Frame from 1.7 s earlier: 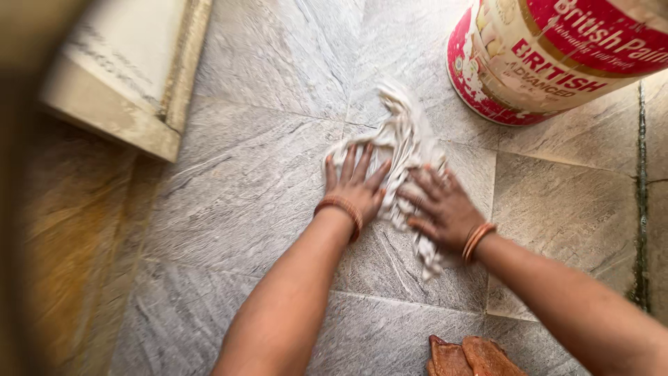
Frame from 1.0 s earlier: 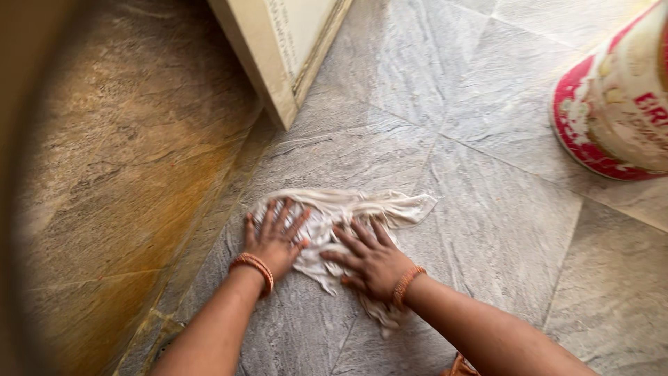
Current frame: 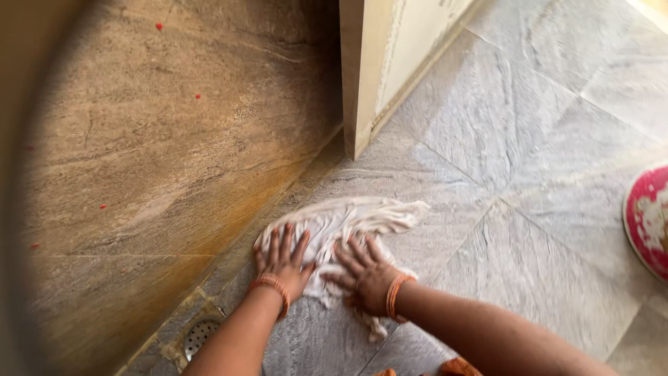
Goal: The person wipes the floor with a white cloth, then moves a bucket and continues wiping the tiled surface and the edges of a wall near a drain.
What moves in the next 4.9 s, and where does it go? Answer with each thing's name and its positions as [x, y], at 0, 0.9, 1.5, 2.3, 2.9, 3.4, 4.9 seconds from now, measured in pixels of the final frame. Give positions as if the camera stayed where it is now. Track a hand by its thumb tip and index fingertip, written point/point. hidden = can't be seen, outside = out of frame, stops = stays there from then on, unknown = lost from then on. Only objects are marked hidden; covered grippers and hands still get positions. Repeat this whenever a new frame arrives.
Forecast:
white cloth: [332, 238] [315, 237] [306, 219] [277, 363] [249, 356] [219, 356] [247, 370]
left hand: [313, 265]/[306, 231] [313, 279]/[291, 245] [265, 230]/[267, 221] outside/[244, 368] outside outside outside
right hand: [343, 305]/[324, 273] [334, 269]/[318, 258] [304, 206]/[301, 186] outside outside outside outside/[178, 373]

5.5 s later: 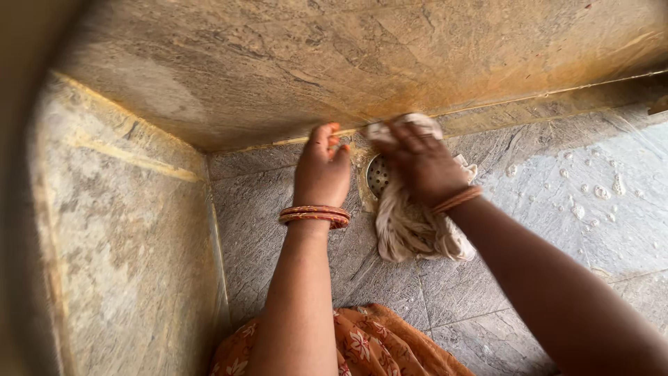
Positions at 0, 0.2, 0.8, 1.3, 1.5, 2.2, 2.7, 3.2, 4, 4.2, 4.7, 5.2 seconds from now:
white cloth: [417, 204] [444, 199] [446, 199] [449, 201] [487, 183] [427, 180] [464, 193] [491, 102] [539, 113] [536, 106] [485, 151] [600, 109]
left hand: [345, 142]/[334, 126] [362, 151]/[350, 130] [379, 155]/[366, 134] [374, 162]/[361, 139] [377, 164]/[366, 143] [375, 161]/[365, 140] [382, 163]/[369, 143] [408, 162]/[397, 144] [416, 173]/[401, 150] [424, 174]/[410, 150] [419, 177]/[405, 152] [430, 184]/[421, 159]
right hand: [387, 160]/[369, 139] [438, 151]/[426, 135] [413, 167]/[414, 139] [466, 163]/[442, 133] [523, 149]/[513, 123] [363, 192]/[356, 172] [489, 155]/[507, 140] [479, 104]/[500, 94] [570, 83]/[624, 77] [521, 95]/[585, 83] [591, 109]/[556, 107] [641, 73]/outside

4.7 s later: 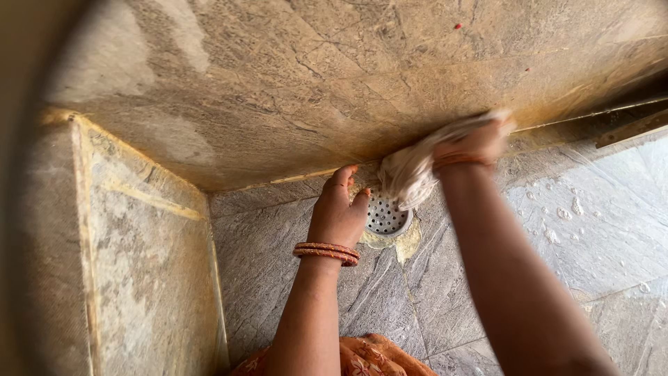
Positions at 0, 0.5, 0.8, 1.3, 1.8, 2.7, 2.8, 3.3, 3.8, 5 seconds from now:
white cloth: [428, 157] [520, 107] [468, 149] [399, 184] [533, 153] [341, 195] [369, 191] [434, 195] [461, 169] [243, 172]
left hand: [366, 191]/[351, 167] [378, 196]/[366, 172] [381, 194]/[368, 172] [376, 192]/[364, 168] [386, 197]/[375, 173] [292, 189]/[307, 177] [307, 184]/[314, 178] [398, 220]/[389, 197] [377, 202]/[379, 196] [248, 230]/[251, 211]
right hand: [511, 107]/[483, 108] [544, 72]/[573, 70] [555, 101]/[548, 110] [412, 136]/[405, 151] outside/[643, 100] [443, 150]/[352, 149] [497, 137]/[399, 148] [553, 127]/[484, 142] [485, 204]/[507, 151] [256, 218]/[245, 186]

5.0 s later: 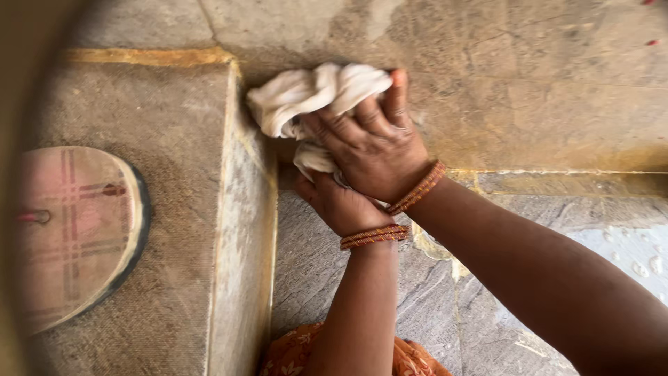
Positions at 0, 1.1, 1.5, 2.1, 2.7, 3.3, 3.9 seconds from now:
white cloth: [308, 104] [354, 156] [383, 161] [487, 142] [422, 169] [449, 182] [380, 184]
left hand: [306, 163]/[307, 148] [343, 163]/[345, 159] [393, 175]/[395, 168] [432, 139]/[433, 131] [441, 183]/[427, 155] [443, 193]/[443, 194] [348, 179]/[355, 182]
right hand: [314, 154]/[308, 119] [382, 192]/[385, 153] [413, 198]/[418, 168] [549, 135]/[586, 139] [432, 183]/[437, 154] [523, 159]/[522, 159] [370, 197]/[371, 188]

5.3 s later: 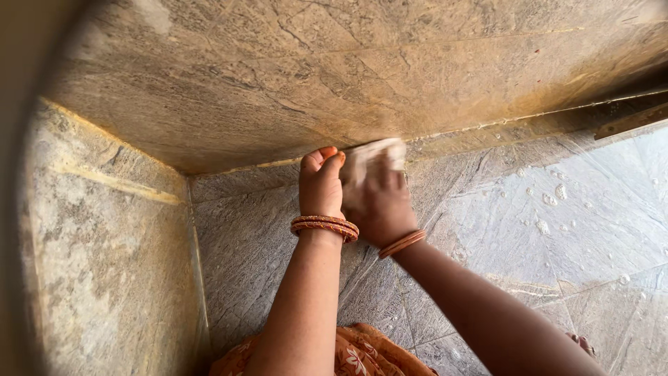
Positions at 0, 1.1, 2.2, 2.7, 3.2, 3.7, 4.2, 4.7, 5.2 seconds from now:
white cloth: [374, 167] [468, 157] [376, 177] [359, 233] [336, 198] [345, 256] [340, 193] [328, 215] [360, 232]
left hand: [339, 154]/[332, 149] [377, 160]/[372, 156] [328, 152]/[322, 147] [309, 159]/[305, 153] [311, 154]/[309, 148] [304, 160]/[303, 156] [314, 159]/[310, 154] [312, 162]/[307, 157] [325, 157]/[319, 150]
right hand: [346, 201]/[355, 152] [441, 153]/[469, 150] [357, 195]/[361, 158] [374, 256]/[355, 238] [341, 203]/[342, 184] [362, 264]/[349, 247] [347, 225]/[325, 185] [339, 246]/[321, 222] [377, 249]/[366, 224]

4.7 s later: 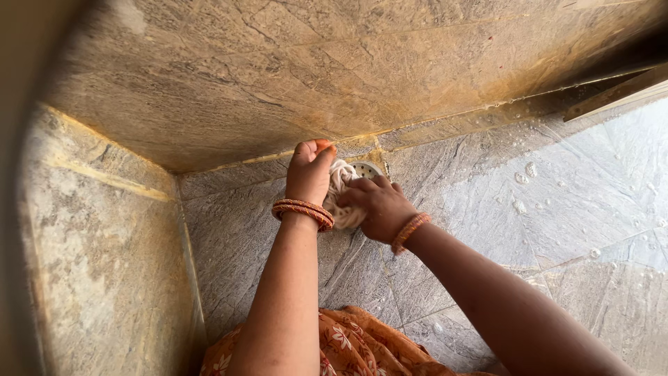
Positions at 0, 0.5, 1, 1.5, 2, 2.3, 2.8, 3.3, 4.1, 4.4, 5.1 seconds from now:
white cloth: [344, 196] [374, 216] [357, 183] [353, 264] [384, 279] [372, 254] [384, 253] [395, 267] [394, 259] [399, 267] [359, 220]
left hand: [331, 145]/[327, 142] [344, 139]/[338, 134] [337, 149]/[332, 144] [331, 177]/[324, 170] [344, 179]/[335, 170] [349, 170]/[337, 161] [353, 170]/[339, 160] [357, 170]/[345, 161] [377, 170]/[363, 158] [365, 174]/[355, 165] [331, 177]/[324, 156]
right hand: [354, 226]/[338, 202] [390, 232]/[380, 208] [358, 206]/[357, 174] [365, 300]/[349, 278] [384, 214]/[382, 212] [356, 180]/[357, 173] [369, 185]/[370, 183] [374, 204]/[378, 203] [379, 190]/[384, 183] [370, 221]/[367, 216] [367, 251]/[362, 221]

